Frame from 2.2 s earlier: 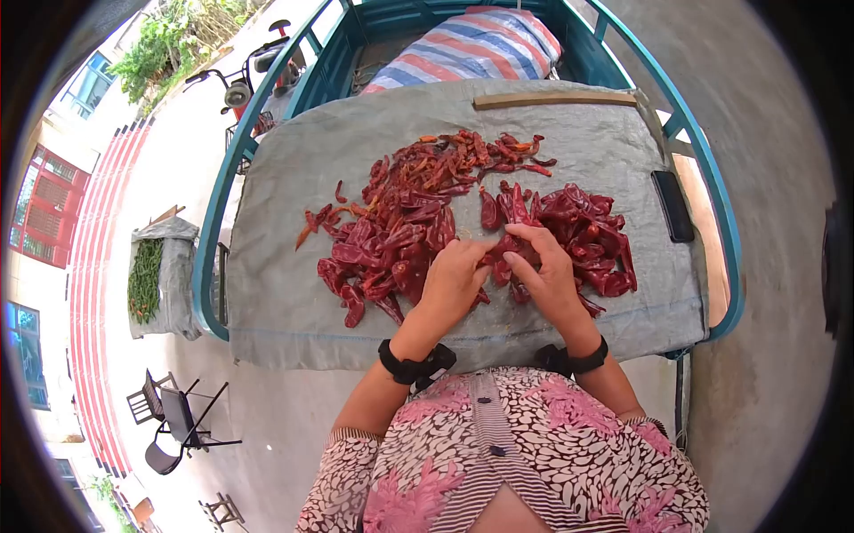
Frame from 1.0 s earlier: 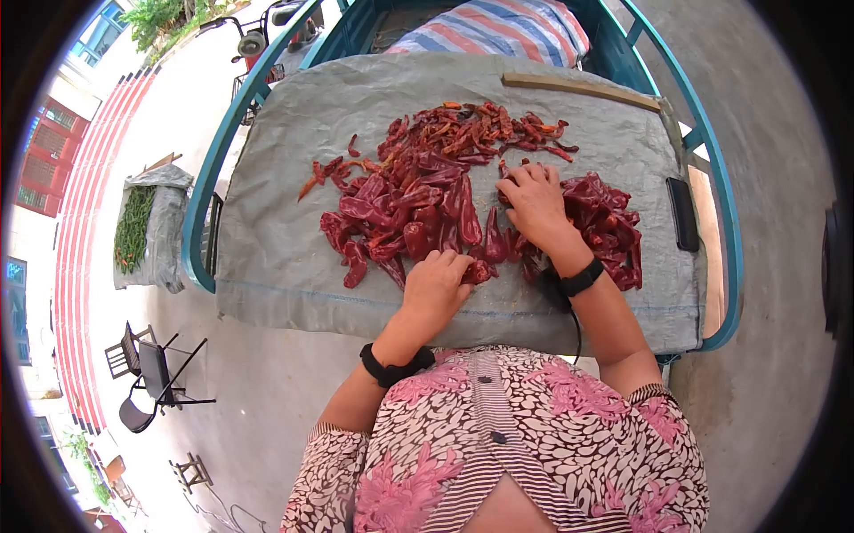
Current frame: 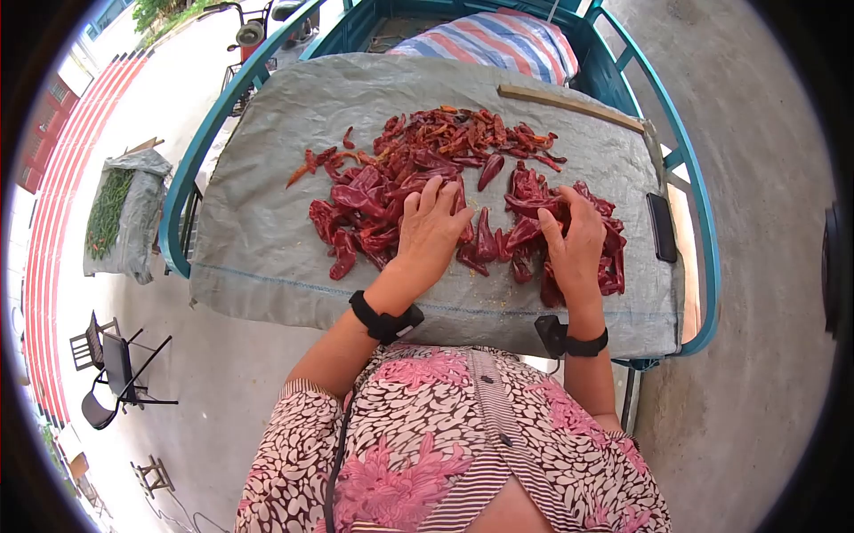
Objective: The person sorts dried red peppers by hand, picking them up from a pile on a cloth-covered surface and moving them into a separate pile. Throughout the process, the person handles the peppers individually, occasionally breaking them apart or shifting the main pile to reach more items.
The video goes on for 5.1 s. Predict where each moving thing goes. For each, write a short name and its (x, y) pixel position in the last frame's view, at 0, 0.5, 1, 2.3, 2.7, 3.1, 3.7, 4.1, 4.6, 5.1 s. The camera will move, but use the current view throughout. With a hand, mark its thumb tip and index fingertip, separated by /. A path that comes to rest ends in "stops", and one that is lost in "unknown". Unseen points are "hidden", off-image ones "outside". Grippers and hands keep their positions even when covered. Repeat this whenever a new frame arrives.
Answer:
broad dark red pepper: hidden hidden hidden hidden hidden hidden (472, 175) (522, 173) hidden hidden
left hand: (450, 228)/(468, 211) (462, 236)/(467, 218) (418, 206)/(419, 187) (437, 186)/(435, 166) (462, 197)/(465, 189) (441, 164)/(447, 153) (476, 186)/(470, 166) (412, 201)/(412, 181) (394, 193)/(390, 173) (459, 220)/(452, 211)
right hand: (544, 208)/(562, 189) (505, 248)/(508, 228) (515, 239)/(522, 217) (539, 203)/(553, 181) (491, 213)/(494, 186) (522, 198)/(533, 170) (488, 203)/(491, 180) (540, 194)/(545, 170) (501, 210)/(498, 189) (463, 216)/(467, 194)

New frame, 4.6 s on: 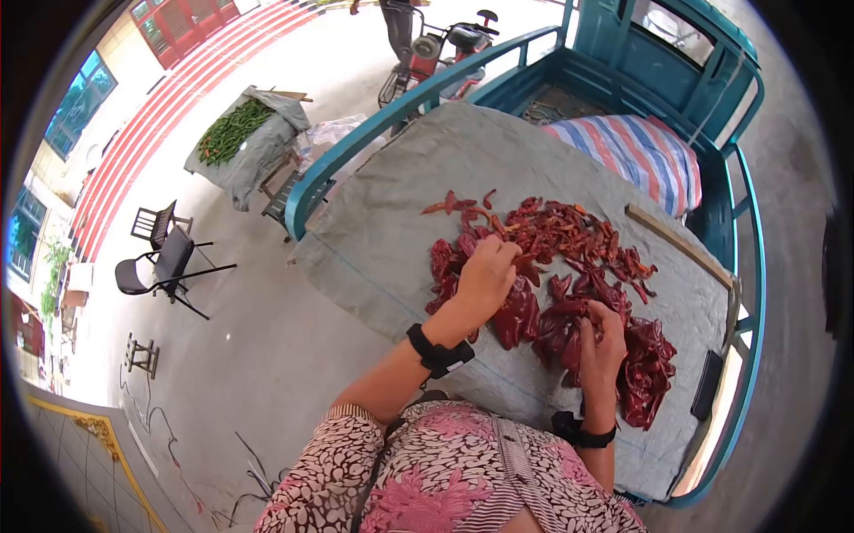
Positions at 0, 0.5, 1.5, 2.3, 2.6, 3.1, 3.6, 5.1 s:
long dark red pepper: hidden hidden hidden (512, 336) (542, 354) hidden hidden hidden
left hand: (511, 269)/(516, 252) (552, 315)/(549, 304) (508, 311)/(512, 287) (512, 356)/(511, 321) (520, 362)/(532, 334) (533, 314)/(550, 306) (499, 275)/(506, 260) (473, 285)/(482, 271)
right hand: (586, 322)/(592, 304) (557, 314)/(567, 297) (616, 345)/(627, 329) (617, 339)/(633, 324) (550, 374)/(571, 337) (617, 349)/(635, 333) (559, 332)/(562, 319) (547, 312)/(557, 297)

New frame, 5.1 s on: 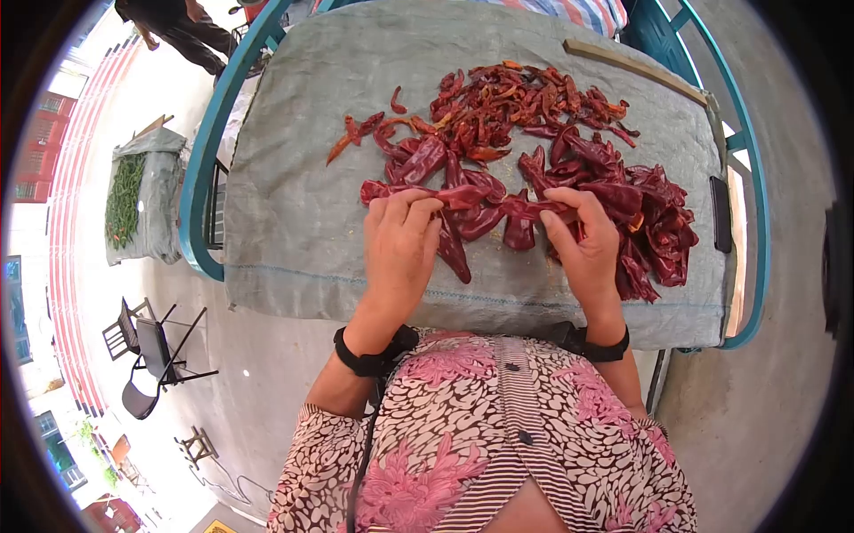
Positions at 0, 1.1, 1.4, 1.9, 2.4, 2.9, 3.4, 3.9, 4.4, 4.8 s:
large wrinkled red pepper: hidden hidden hidden (461, 205) (461, 205) (496, 225) (537, 216) (584, 203) stops
narrow dried red pepper: hidden hidden hidden (485, 189) (485, 189) (485, 189) (485, 189) (520, 205) hidden hidden
smooth tapered red pepper: hidden hidden hidden (479, 230) (479, 230) (479, 230) (479, 230) (479, 230) (517, 206) hidden
left hand: (433, 223)/(436, 202) (476, 222)/(500, 207) (495, 232)/(500, 220) (405, 170)/(395, 134) (443, 198)/(473, 181) (465, 231)/(473, 210) (482, 207)/(492, 187) (475, 198)/(485, 187) (485, 233)/(491, 203) (474, 224)/(484, 199)
right hand: (544, 218)/(549, 194) (559, 228)/(581, 199) (511, 251)/(520, 220) (544, 241)/(560, 215) (555, 237)/(571, 207) (530, 254)/(548, 218) (561, 233)/(585, 205) (539, 240)/(552, 214) (566, 227)/(591, 206) (501, 249)/(517, 212)

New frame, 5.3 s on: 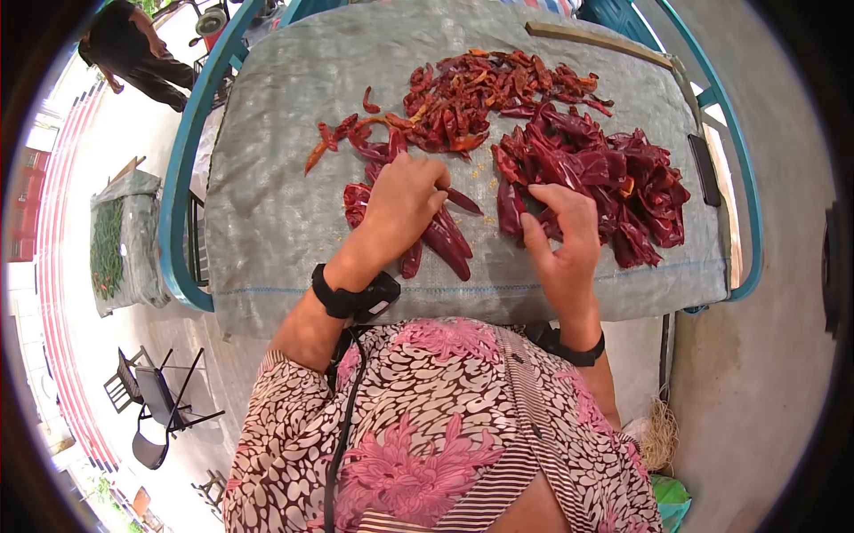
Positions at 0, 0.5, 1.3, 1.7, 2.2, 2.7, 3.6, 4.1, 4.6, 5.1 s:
long curved dark red pepper: (447, 249) (447, 249) (404, 192) (468, 212) (473, 189) hidden hidden hidden hidden hidden
small tapered red pepper: hidden hidden (408, 257) (408, 257) (408, 257) (408, 257) (408, 257) (408, 257) (459, 243) (452, 213)
left hand: (438, 197)/(441, 182) (431, 231)/(455, 205) (437, 211)/(434, 189) (444, 228)/(440, 194) (402, 208)/(410, 187) (383, 167)/(404, 140) (408, 181)/(405, 145) (410, 231)/(394, 215) (444, 254)/(445, 240) (406, 230)/(401, 220)
right hand: (526, 218)/(538, 188) (561, 190)/(573, 168) (537, 196)/(545, 171) (493, 229)/(493, 197) (489, 230)/(493, 191) (523, 204)/(545, 166) (530, 201)/(553, 176) (484, 233)/(500, 198) (475, 250)/(486, 207) (509, 216)/(532, 181)

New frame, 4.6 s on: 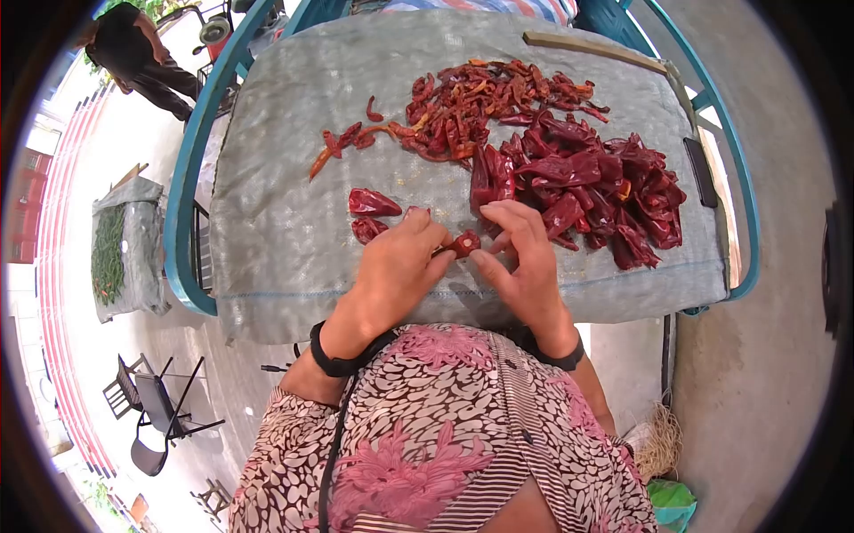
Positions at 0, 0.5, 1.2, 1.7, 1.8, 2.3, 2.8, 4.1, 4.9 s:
small tapered red pepper: (462, 244) (455, 215) (455, 215) (455, 215) hidden hidden hidden hidden hidden
wide glossy red pepper: (374, 203) (374, 203) (381, 208) (432, 227) (442, 227) (432, 225) (394, 212) (412, 178) (412, 178)
stubby dried red pepper: hidden hidden hidden hidden hidden hidden hidden (460, 211) (441, 219)
left hand: (447, 256)/(448, 243) (409, 235)/(404, 225) (379, 238)/(375, 196) (421, 247)/(433, 200) (440, 253)/(450, 201) (421, 237)/(422, 207) (388, 227)/(387, 206) (441, 228)/(446, 198) (432, 250)/(427, 215)
right hand: (478, 252)/(488, 209) (509, 218)/(531, 184) (523, 212)/(543, 179) (481, 243)/(483, 215) (463, 260)/(461, 234) (503, 229)/(506, 206) (474, 253)/(470, 229) (543, 211)/(543, 194) (473, 166)/(454, 157)

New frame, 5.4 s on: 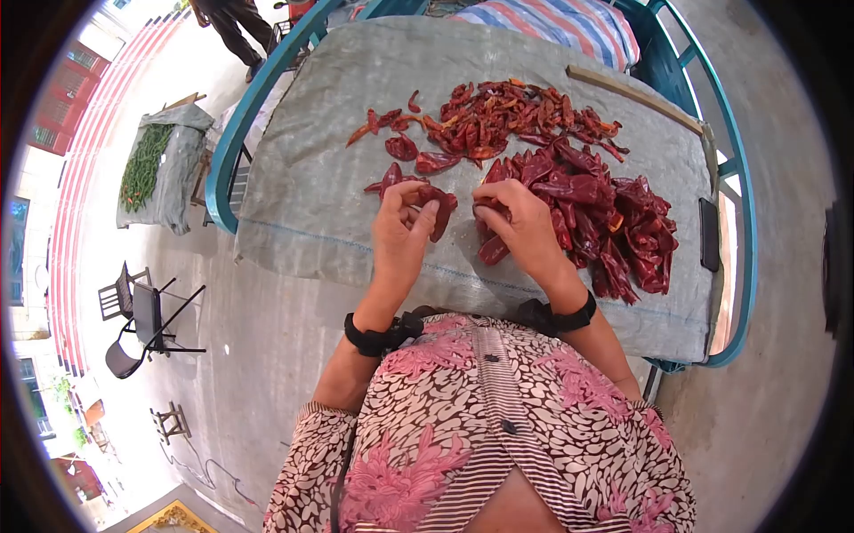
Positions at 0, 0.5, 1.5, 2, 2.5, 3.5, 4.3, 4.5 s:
long glossy red pepper: (495, 248) (495, 248) (477, 224) hidden hidden hidden hidden hidden
oval dried red pepper: (435, 163) (435, 163) (435, 163) (435, 163) (435, 163) (489, 186) (489, 182) (497, 186)
left hand: (435, 207)/(416, 176) (470, 234)/(468, 200) (448, 218)/(450, 203) (470, 226)/(476, 191) (418, 188)/(410, 157) (476, 192)/(488, 174) (436, 165)/(437, 143) (485, 193)/(494, 167)
right hand: (480, 214)/(477, 192) (514, 189)/(499, 177) (510, 238)/(513, 221) (525, 221)/(527, 210) (494, 209)/(484, 199) (585, 201)/(585, 187) (542, 171)/(529, 158) (539, 168)/(527, 161)

